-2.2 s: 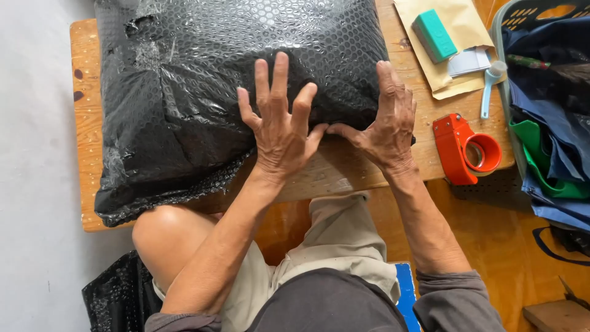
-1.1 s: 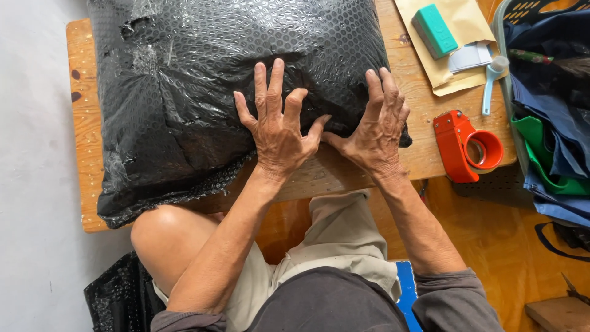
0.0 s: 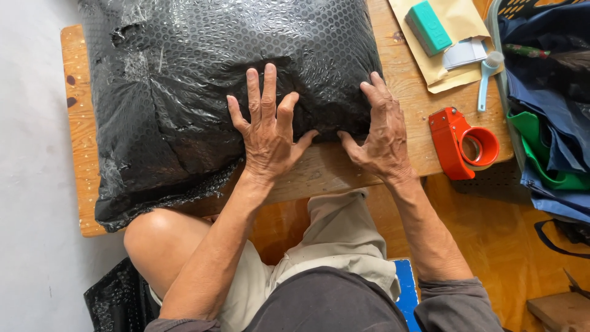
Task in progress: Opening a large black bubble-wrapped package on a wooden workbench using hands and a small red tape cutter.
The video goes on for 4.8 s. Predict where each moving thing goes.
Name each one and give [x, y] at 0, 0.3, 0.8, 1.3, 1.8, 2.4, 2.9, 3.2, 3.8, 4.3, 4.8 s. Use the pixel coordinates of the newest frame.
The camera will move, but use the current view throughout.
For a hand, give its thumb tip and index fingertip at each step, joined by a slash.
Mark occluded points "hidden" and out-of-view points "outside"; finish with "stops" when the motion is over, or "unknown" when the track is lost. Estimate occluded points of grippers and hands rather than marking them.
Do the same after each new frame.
black bubble-wrapped package: [229, 78] [225, 75] [217, 74] [216, 74] [223, 70] [223, 86] stops
red tape dispenser: [460, 144] [460, 144] [460, 144] [460, 144] [459, 131] [388, 225] [353, 231] [351, 232] [348, 231] [346, 231] [402, 206]
left hand: [314, 126]/[296, 94] [307, 126]/[288, 93] [316, 120]/[277, 96] [293, 135]/[277, 97] [309, 140]/[282, 99] [334, 189]/[333, 174] [338, 203]/[338, 189] [337, 205]/[333, 192] [332, 197]/[323, 180] [333, 197]/[324, 175] [409, 282]/[429, 274]
right hand: [344, 132]/[365, 84] [326, 132]/[363, 85] [324, 142]/[351, 95] [332, 135]/[352, 93] [433, 139]/[470, 134] [383, 246]/[396, 212] [352, 249]/[358, 226] [346, 259]/[356, 229] [343, 257]/[347, 236] [339, 253]/[344, 237] [379, 215]/[394, 213]

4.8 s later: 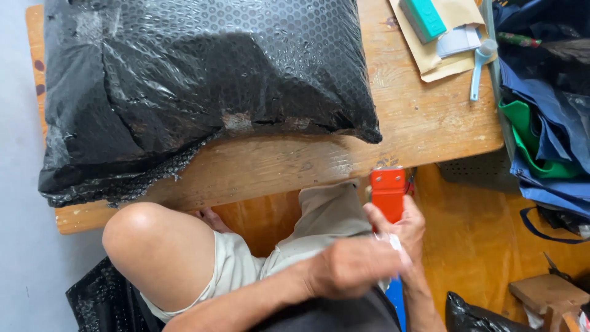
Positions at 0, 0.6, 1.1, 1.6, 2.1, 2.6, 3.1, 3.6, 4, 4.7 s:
black bubble-wrapped package: [203, 63] [203, 63] [203, 63] [203, 63] [201, 50] [197, 50] [185, 49] [187, 47] [189, 50] [192, 46]
red tape dispenser: [388, 194] [444, 130] stops
strip of clear tape: [391, 245] [337, 168] [335, 183] [403, 181] [379, 170] [345, 145] [334, 137] hidden hidden hidden
left hand: [387, 272]/[408, 265] [297, 165]/[312, 143] [316, 181]/[315, 145] [324, 148]/[325, 133] [339, 126]/[330, 134] [329, 109]/[345, 106] [311, 119]/[341, 104] [315, 119]/[336, 102] [316, 117]/[335, 102] [331, 106]/[339, 106]
right hand: [364, 202]/[380, 201] [400, 150]/[407, 140] [344, 185]/[347, 184] [416, 197]/[429, 196] [378, 170]/[393, 177] [353, 148]/[359, 152] [331, 134]/[343, 137] [325, 115]/[336, 124] [325, 124]/[355, 96] [339, 116]/[349, 119]

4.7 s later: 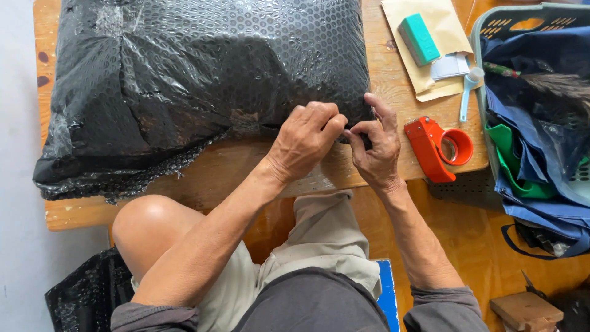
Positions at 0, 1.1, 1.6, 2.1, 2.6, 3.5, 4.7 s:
black bubble-wrapped package: [208, 60] [205, 63] [205, 65] [209, 64] [202, 64] [219, 61] [231, 59]
left hand: [338, 118]/[346, 118] [324, 110]/[317, 87] [325, 109]/[318, 88] [325, 109]/[317, 89] [324, 107]/[316, 91] [308, 108]/[287, 83] [120, 212]/[110, 178]
right hand: [343, 129]/[352, 131] [350, 122]/[358, 100] [338, 131]/[366, 102] [326, 121]/[367, 100] [328, 138]/[361, 100] [347, 126]/[368, 106] [214, 217]/[213, 202]

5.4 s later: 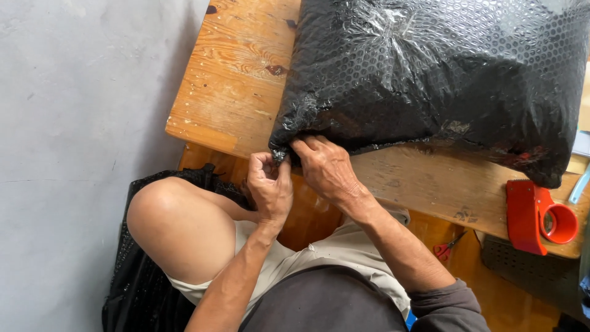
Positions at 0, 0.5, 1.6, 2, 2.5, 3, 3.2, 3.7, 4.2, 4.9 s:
black bubble-wrapped package: [437, 66] [442, 62] [444, 65] [443, 65] [449, 65] [443, 61] [447, 61] [442, 61] stops
left hand: [286, 156]/[276, 160] [283, 148]/[266, 140] [286, 151]/[275, 148] [285, 148]/[271, 147] [305, 166]/[290, 164] [286, 151]/[279, 154] [291, 149]/[281, 157] [285, 146]/[277, 157] [290, 151]/[275, 160] [283, 154]/[268, 159]
right hand: [299, 145]/[296, 149] [296, 151]/[300, 143] [311, 159]/[306, 163] [301, 150]/[310, 162] [299, 149]/[306, 154] [307, 176]/[316, 167] [306, 180]/[309, 171] [317, 168]/[312, 162] [310, 148]/[309, 153] [328, 170]/[332, 157]

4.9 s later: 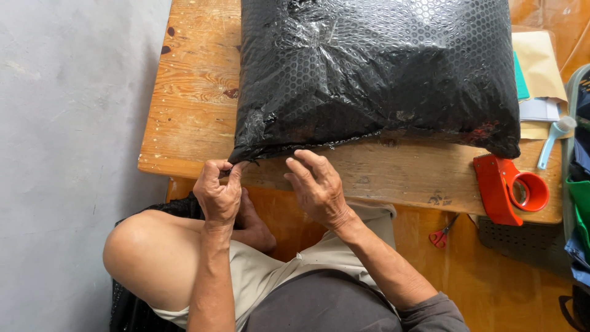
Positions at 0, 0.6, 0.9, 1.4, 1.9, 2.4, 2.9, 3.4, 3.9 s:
left hand: [245, 163]/[231, 170] [225, 164]/[219, 160] [225, 168]/[230, 150] [253, 172]/[237, 160] [248, 168]/[239, 169] [249, 165]/[232, 155] [247, 152]/[239, 158] [250, 168]/[234, 164] [250, 173]/[238, 175]
right hand: [287, 172]/[287, 159] [266, 164]/[261, 158] [263, 164]/[260, 163] [262, 162]/[256, 158] [259, 162]/[254, 155] [262, 157]/[259, 147] [281, 165]/[271, 156] [266, 178]/[263, 164] [257, 174]/[244, 161]

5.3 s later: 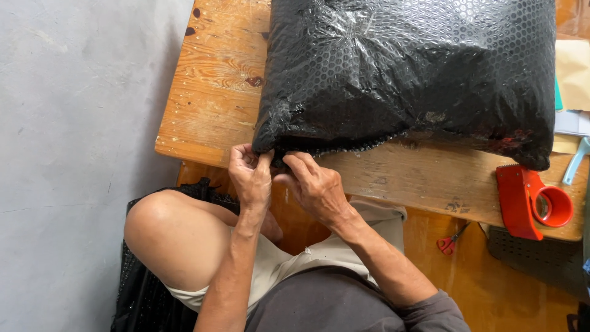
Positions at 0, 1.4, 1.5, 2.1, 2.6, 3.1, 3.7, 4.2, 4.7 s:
black bubble-wrapped package: [410, 53] [410, 51] [409, 48] [415, 53] [418, 53] [413, 56] [409, 69] [403, 69] [403, 69]
red tape dispenser: [530, 201] [530, 201] [530, 201] [530, 201] [530, 201] [530, 201] [541, 205] [413, 237] [367, 236]
left hand: [267, 147]/[256, 148] [265, 147]/[264, 154] [266, 147]/[264, 154] [265, 150]/[263, 153] [269, 153]/[261, 159] [268, 148]/[263, 144] [267, 146]/[268, 142] [368, 198]/[376, 196] [353, 190]/[358, 193]
right hand: [280, 171]/[284, 159] [324, 170]/[330, 164] [337, 162]/[342, 159] [292, 152]/[279, 147] [284, 141]/[283, 147] [323, 170]/[334, 151] [522, 205]/[538, 218] [422, 248]/[415, 242] [373, 242]/[370, 247]

